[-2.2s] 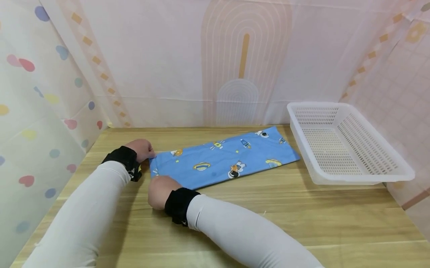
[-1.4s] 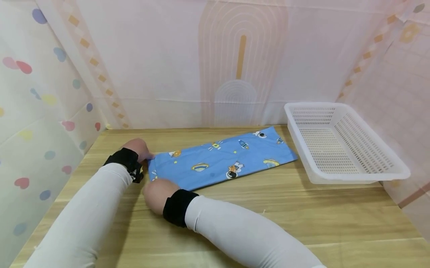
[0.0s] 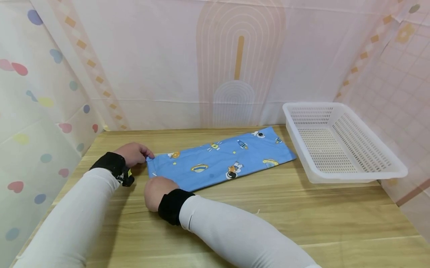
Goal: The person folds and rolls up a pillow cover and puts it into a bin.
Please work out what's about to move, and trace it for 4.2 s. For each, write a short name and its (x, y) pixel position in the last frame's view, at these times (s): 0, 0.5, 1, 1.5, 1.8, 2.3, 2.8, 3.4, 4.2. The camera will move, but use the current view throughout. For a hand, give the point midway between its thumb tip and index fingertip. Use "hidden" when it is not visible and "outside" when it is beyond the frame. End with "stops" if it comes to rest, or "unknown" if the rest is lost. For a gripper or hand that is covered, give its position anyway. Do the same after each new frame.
right hand: (144, 200) (143, 197) (151, 195) (150, 192) (152, 197) stops

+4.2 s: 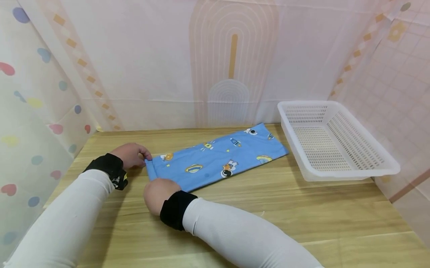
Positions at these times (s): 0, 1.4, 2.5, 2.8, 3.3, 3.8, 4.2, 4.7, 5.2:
left hand: (139, 162) (145, 158) (150, 157) (150, 159) (147, 162) (147, 163) (148, 162) (151, 159) (154, 157)
right hand: (144, 199) (149, 187) (149, 196) (151, 198) (153, 196) (152, 195) (153, 195) (158, 193) (160, 188)

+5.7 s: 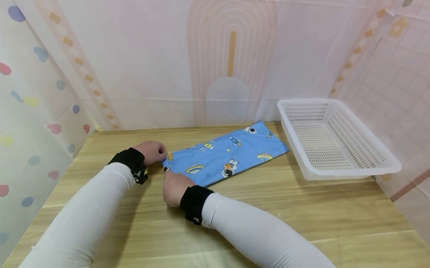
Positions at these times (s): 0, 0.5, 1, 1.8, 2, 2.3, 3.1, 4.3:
right hand: (158, 183) (164, 190) (164, 186) (165, 193) (165, 194) (166, 193) (169, 192) (172, 194)

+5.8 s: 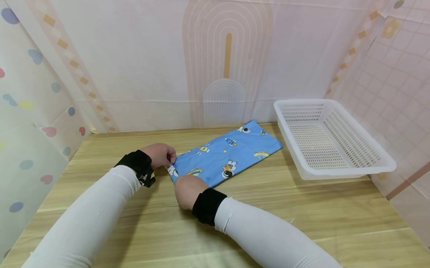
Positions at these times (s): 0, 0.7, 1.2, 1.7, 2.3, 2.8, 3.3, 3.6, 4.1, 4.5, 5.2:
left hand: (161, 165) (160, 169) (163, 168) (164, 166) (165, 166) (166, 165) (167, 166) (166, 169) (166, 172) (167, 171) (171, 171)
right hand: (174, 194) (173, 196) (175, 196) (179, 193) (183, 192) (184, 189) (184, 188) (186, 190) (187, 194) (191, 193) (196, 186)

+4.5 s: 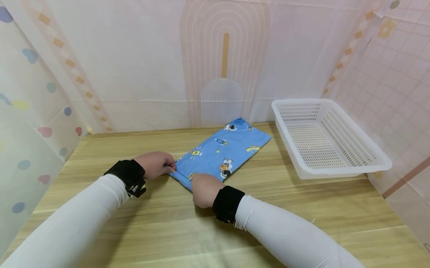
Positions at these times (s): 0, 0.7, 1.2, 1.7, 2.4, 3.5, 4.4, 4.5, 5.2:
blue patterned pillow cover: (219, 154) (218, 155) (218, 155) (216, 156) (219, 167) (223, 168) stops
left hand: (163, 171) (167, 171) (169, 171) (167, 183) (193, 211) (199, 207) (194, 206) stops
right hand: (187, 194) (193, 186) (193, 189) (197, 193) (229, 201) (239, 203) (238, 203) stops

